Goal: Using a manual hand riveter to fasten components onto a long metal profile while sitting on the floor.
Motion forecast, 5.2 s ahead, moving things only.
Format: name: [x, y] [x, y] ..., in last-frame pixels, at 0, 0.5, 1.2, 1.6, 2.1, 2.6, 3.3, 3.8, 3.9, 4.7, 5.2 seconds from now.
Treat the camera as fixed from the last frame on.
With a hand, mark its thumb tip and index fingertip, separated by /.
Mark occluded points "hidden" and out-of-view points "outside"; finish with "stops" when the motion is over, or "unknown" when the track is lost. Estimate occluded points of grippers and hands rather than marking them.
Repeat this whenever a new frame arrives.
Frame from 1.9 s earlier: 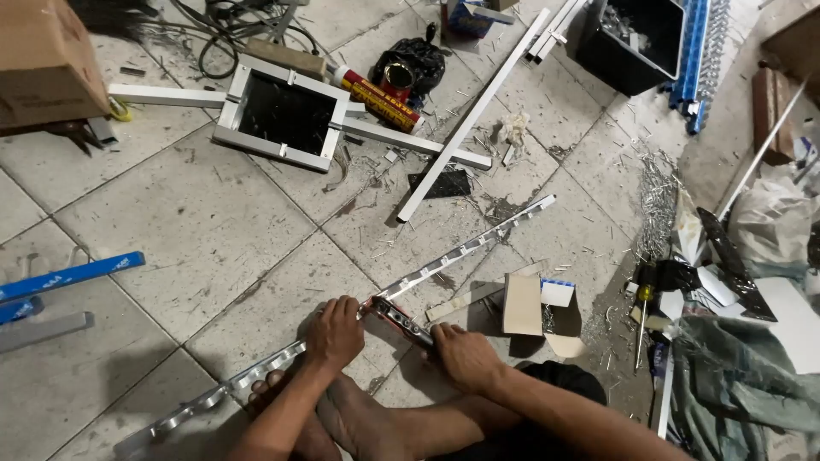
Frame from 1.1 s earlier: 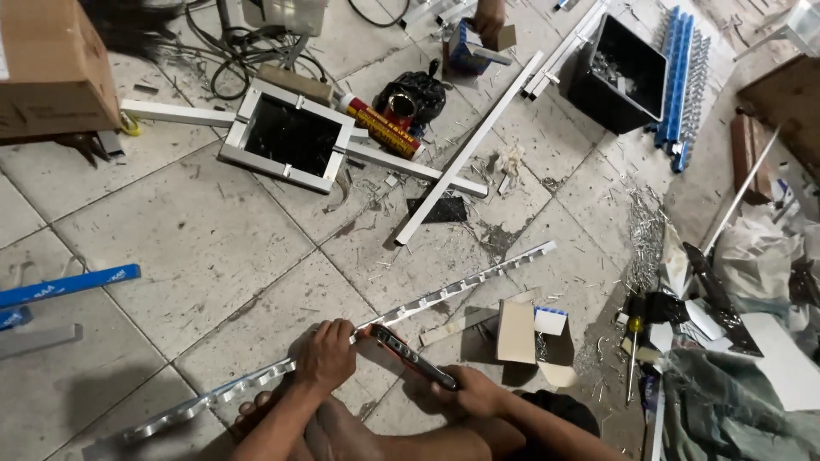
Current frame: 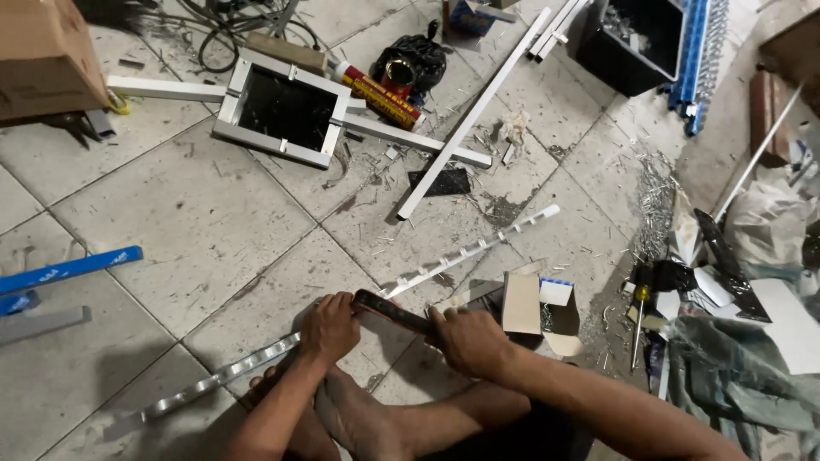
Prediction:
orange and black hand riveter: [398, 315] [408, 322] [406, 320] [437, 322] [523, 354] [392, 317] [409, 415] [424, 380] [424, 371] [390, 357] [384, 353]
left hand: [352, 319]/[353, 306] [349, 313]/[353, 309] [350, 317]/[353, 311] [367, 310]/[352, 313] [373, 320]/[356, 288] [389, 320]/[438, 319] [411, 436]/[411, 410] [424, 399]/[429, 361] [424, 394]/[427, 356] [384, 384]/[389, 346] [366, 381]/[379, 337]
right hand: [431, 333]/[429, 304] [422, 345]/[441, 352] [427, 353]/[430, 348] [450, 350]/[453, 347] [550, 351]/[565, 355] [529, 337]/[512, 291] [551, 325]/[542, 304] [547, 311]/[546, 307] [548, 311]/[547, 309] [477, 323]/[479, 328] [440, 335]/[434, 333]

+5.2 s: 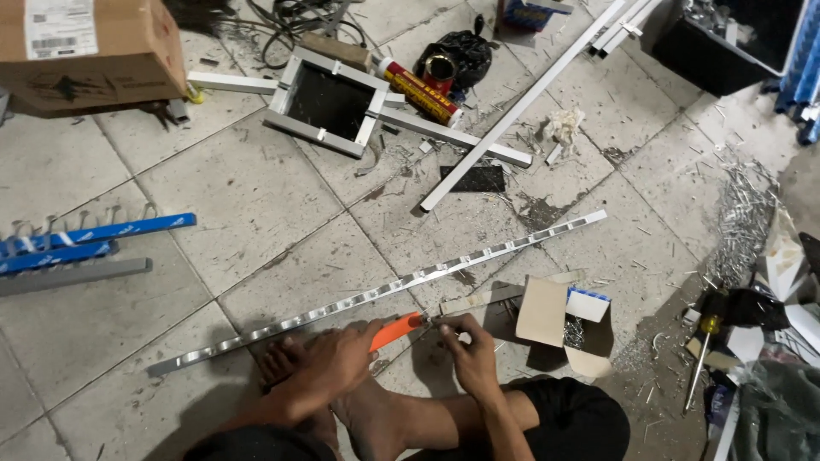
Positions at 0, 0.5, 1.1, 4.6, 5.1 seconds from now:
orange and black hand riveter: [384, 336] [391, 338] [387, 345] [461, 317] [506, 317]
left hand: [362, 359]/[383, 320] [386, 353]/[390, 328] [362, 359]/[375, 348] [614, 446]/outside [377, 304]/[376, 273]
right hand: [442, 327]/[438, 325] [442, 332]/[441, 326] [435, 346]/[434, 342] [456, 322]/[450, 334] [479, 315]/[483, 319]

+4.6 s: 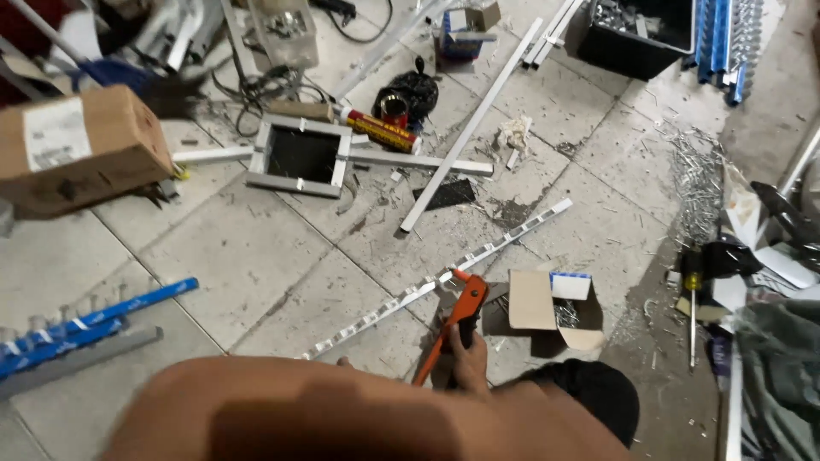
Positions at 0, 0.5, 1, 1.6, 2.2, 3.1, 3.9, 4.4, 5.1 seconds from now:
orange and black hand riveter: [459, 320] [499, 310] [417, 374] [385, 336] [377, 331] [388, 334] [377, 320] [377, 324] [381, 334]
long aluminium profile with clips: [374, 316] [380, 300] [344, 325] [338, 328] stops
left hand: [591, 382]/[548, 424] [380, 326]/[373, 296] [356, 335]/[340, 312] [333, 331]/[339, 326] [345, 337]/[345, 330] [349, 336]/[343, 325] [350, 333]/[345, 325] [346, 331]/[341, 321] [343, 334]/[339, 322]
right hand: [455, 325]/[453, 338] [474, 314]/[479, 317] [433, 383]/[430, 361] [390, 356]/[405, 344] [400, 348]/[403, 331] [418, 362]/[426, 354] [392, 341]/[417, 327] [396, 349]/[418, 342] [416, 360]/[418, 352]

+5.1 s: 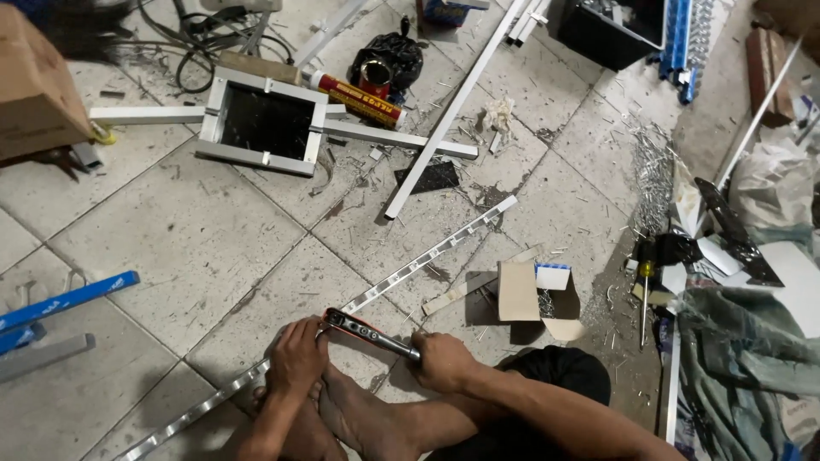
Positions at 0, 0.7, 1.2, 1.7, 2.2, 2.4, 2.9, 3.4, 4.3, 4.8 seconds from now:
left hand: [323, 334]/[320, 321] [328, 327]/[324, 319] [321, 330]/[319, 324] [326, 330]/[321, 321] [332, 325]/[327, 320] [335, 323]/[330, 317] [323, 328]/[324, 318] [323, 324]/[321, 319] [325, 318]/[323, 319] [335, 318]/[330, 315]
right hand: [411, 363]/[412, 354] [402, 360]/[415, 351] [401, 362]/[414, 353] [402, 345]/[418, 333] [405, 373]/[401, 376] [406, 367]/[418, 378] [402, 360]/[415, 355] [402, 356]/[410, 335] [402, 351]/[421, 346] [408, 344]/[430, 332]

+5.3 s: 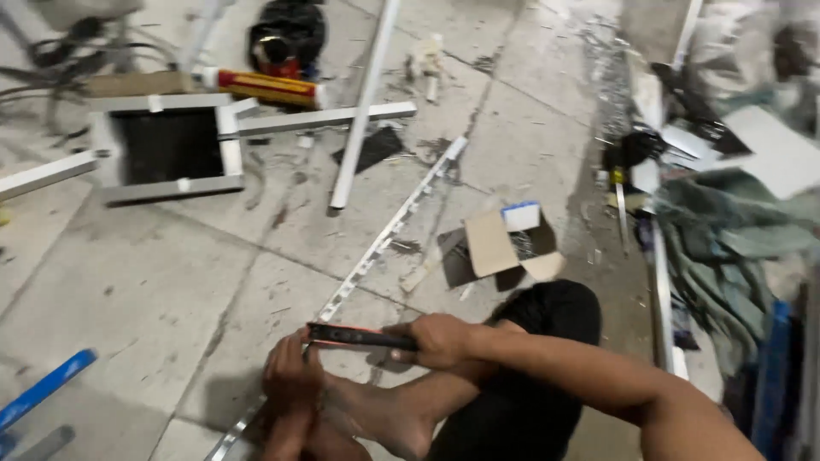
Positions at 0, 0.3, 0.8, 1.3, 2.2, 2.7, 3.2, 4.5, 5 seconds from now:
orange and black hand riveter: [361, 338] [360, 339] [359, 340] [362, 340] [369, 335] [493, 311] [358, 363] [374, 393] [374, 388]
left hand: [307, 333]/[307, 330] [309, 334]/[308, 334] [308, 337]/[308, 334] [308, 334]/[309, 333] [311, 335]/[304, 330] [322, 338]/[279, 317] [389, 368]/[397, 331] [387, 401]/[371, 386] [386, 400]/[371, 378]
right hand: [396, 356]/[383, 324] [391, 362]/[400, 349] [394, 361]/[403, 344] [398, 360]/[404, 344] [397, 356]/[403, 343] [504, 307]/[532, 310] [545, 283]/[556, 271] [526, 242]/[529, 243] [467, 285]/[462, 286]

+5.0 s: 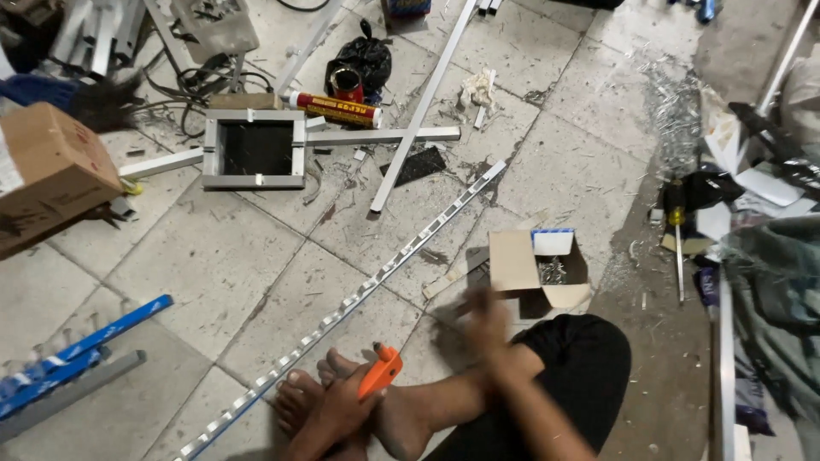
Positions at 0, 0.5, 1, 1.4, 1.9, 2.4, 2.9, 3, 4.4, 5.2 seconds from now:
orange and black hand riveter: [375, 378] [372, 382] [378, 377] [381, 375] [385, 373] [378, 354] [399, 324] [396, 326] [361, 328] [356, 332]
long aluminium profile with clips: [333, 321] [333, 321] [333, 321] [333, 321] [333, 321] [333, 321] [333, 321] [333, 321] [323, 351] [321, 346]
left hand: [383, 390]/[375, 369] [386, 387]/[380, 360] [392, 385]/[374, 379] [372, 362]/[345, 374] [385, 376]/[381, 372] [373, 381]/[375, 350] [395, 349]/[393, 301] [393, 349]/[390, 302] [322, 337]/[318, 330] [328, 329]/[322, 322]
right hand: [478, 297]/[474, 297] [379, 354]/[376, 352] [378, 344]/[378, 343] [385, 342]/[387, 341] [389, 348]/[389, 344] [405, 381]/[390, 338] [382, 337]/[378, 326] [380, 345]/[376, 333] [377, 348]/[387, 339] [395, 346]/[386, 326]

